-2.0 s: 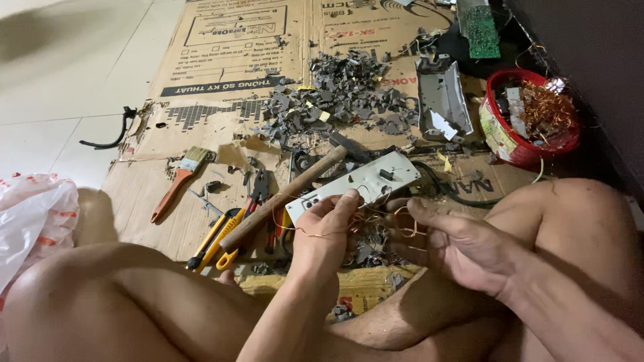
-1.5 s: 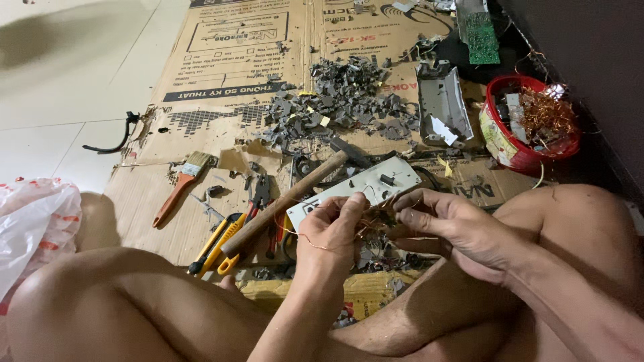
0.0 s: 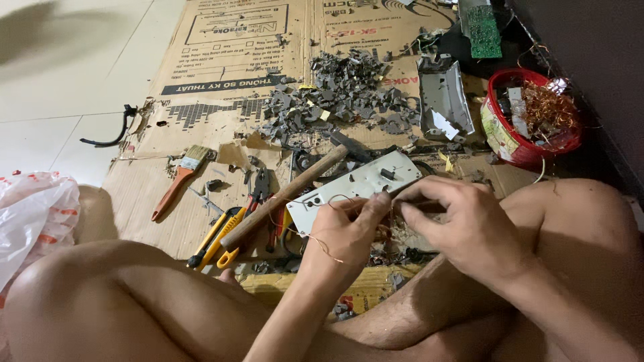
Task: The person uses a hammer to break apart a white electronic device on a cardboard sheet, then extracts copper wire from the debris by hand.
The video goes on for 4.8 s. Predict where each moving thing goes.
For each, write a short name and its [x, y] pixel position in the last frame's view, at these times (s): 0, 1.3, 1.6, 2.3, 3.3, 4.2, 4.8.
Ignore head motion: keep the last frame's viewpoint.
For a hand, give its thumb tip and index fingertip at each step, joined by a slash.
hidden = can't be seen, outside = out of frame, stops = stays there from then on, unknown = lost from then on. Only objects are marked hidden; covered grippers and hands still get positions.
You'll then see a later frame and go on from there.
copper wire coil with loose strands: [385, 211] [386, 207] [389, 207] [388, 209] [381, 210] [389, 208] [366, 199]
left hand: [388, 196]/[397, 209] [390, 211]/[392, 214] [388, 204]/[389, 217] [392, 205]/[389, 218] [381, 201]/[384, 212] [392, 200]/[388, 208] [350, 185]/[348, 206]
right hand: [403, 208]/[397, 202] [388, 201]/[385, 210] [399, 203]/[392, 207] [405, 202]/[393, 199] [395, 210]/[388, 207] [420, 199]/[404, 220] [435, 185]/[432, 190]

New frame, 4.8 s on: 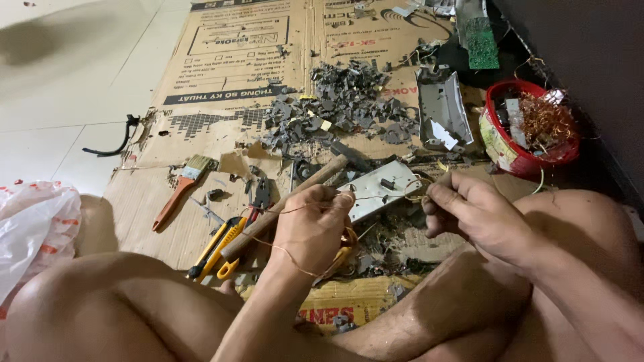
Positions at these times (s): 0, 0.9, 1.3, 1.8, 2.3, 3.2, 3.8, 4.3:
copper wire coil with loose strands: [364, 209] [376, 227] [374, 238] [368, 218] [365, 225] [337, 243] stops
left hand: [348, 195]/[347, 216] [386, 233]/[374, 257] [361, 249]/[374, 259] [351, 226]/[351, 251] [355, 224]/[347, 249] [339, 248]/[342, 259] [333, 245]/[333, 267] [334, 246]/[334, 259]
right hand: [433, 194]/[430, 199] [399, 232]/[392, 221] [408, 247]/[403, 236] [434, 200]/[425, 191] [397, 195]/[378, 206] [399, 268]/[408, 251] [406, 223]/[408, 226] [415, 218]/[412, 201]

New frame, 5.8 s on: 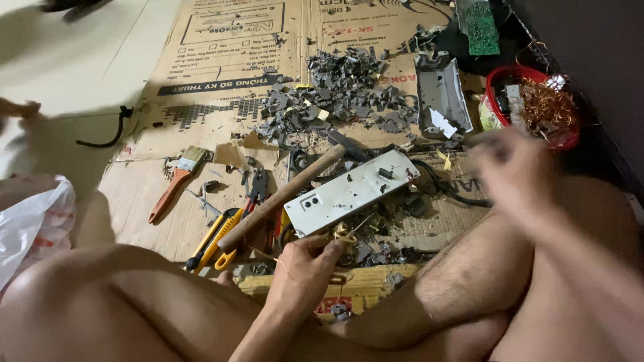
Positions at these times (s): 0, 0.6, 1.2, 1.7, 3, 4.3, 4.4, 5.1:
copper wire coil with loose strands: [340, 239] [361, 217] [369, 224] [371, 220] [382, 213] [363, 209] [364, 210] [374, 221]
left hand: [340, 238]/[336, 243] [361, 218]/[371, 235] [366, 234]/[365, 244] [366, 229]/[375, 243] [379, 210]/[377, 223] [356, 206]/[357, 214] [357, 207]/[356, 213] [352, 241]/[354, 227]
right hand: [474, 151]/[472, 141] [376, 225]/[368, 211] [383, 223]/[393, 243] [378, 219]/[368, 212] [396, 201]/[389, 214] [396, 208]/[390, 205] [390, 203]/[381, 207] [385, 219]/[408, 246]

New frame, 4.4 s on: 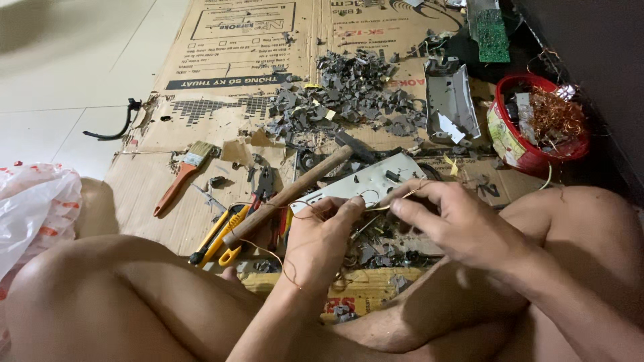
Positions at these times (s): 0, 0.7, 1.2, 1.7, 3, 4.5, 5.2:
copper wire coil with loose strands: [372, 209] [382, 220] [373, 215] [381, 210] [375, 176] [372, 195] [398, 169]
left hand: [365, 206]/[364, 212] [359, 240]/[361, 226] [347, 204]/[355, 220] [330, 229]/[338, 213] [360, 204]/[350, 202] [351, 175]/[357, 184] [325, 169]/[327, 176]
right hand: [399, 203]/[389, 207] [393, 219]/[415, 246] [401, 210]/[383, 219] [431, 191]/[413, 203] [394, 144]/[387, 152] [390, 188]/[375, 183] [429, 168]/[416, 167]

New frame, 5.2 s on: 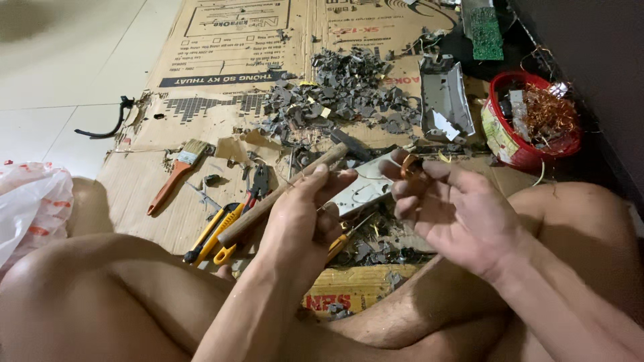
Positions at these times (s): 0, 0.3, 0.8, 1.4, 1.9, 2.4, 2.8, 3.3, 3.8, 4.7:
copper wire coil with loose strands: [397, 169] [398, 188] [405, 200] [412, 202] [391, 209] [415, 200] [417, 199] [426, 196] [421, 196] [398, 222]
left hand: [324, 169]/[326, 175] [351, 188]/[365, 190] [360, 175]/[335, 195] [361, 188]/[360, 196] [333, 166]/[310, 183] [345, 195]/[321, 175] [300, 174]/[281, 190] [293, 182]/[290, 191] [287, 194]/[286, 203] [429, 238]/[396, 222]
right hand: [428, 168]/[415, 167] [418, 178]/[410, 178] [423, 195]/[389, 192] [430, 183]/[424, 192] [425, 216]/[412, 206] [459, 192]/[445, 178] [460, 202]/[446, 171] [469, 184]/[441, 174] [460, 183]/[459, 181] [415, 171]/[399, 205]

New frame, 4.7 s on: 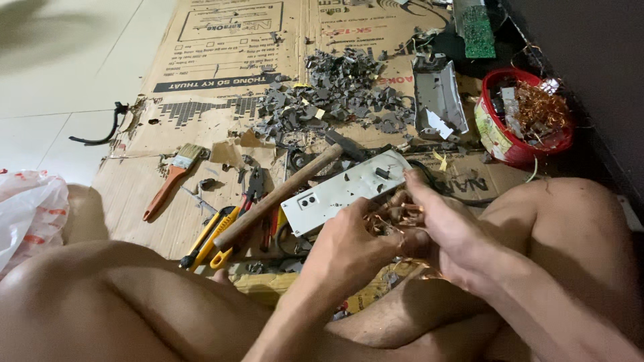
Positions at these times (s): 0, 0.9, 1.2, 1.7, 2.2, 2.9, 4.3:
copper wire coil with loose strands: [390, 221] [383, 216] [374, 218] [409, 208] [391, 205] [386, 211] [375, 213]
left hand: [421, 237]/[389, 221] [346, 199]/[336, 216] [333, 192]/[336, 197] [374, 196]/[351, 193] [378, 205]/[355, 228] [371, 201]/[340, 191] [358, 206]/[336, 206]
right hand: [406, 170]/[392, 204] [416, 225]/[399, 209] [419, 205]/[409, 202] [434, 228]/[427, 216] [435, 224]/[439, 205] [409, 212]/[407, 192] [412, 203]/[407, 199]

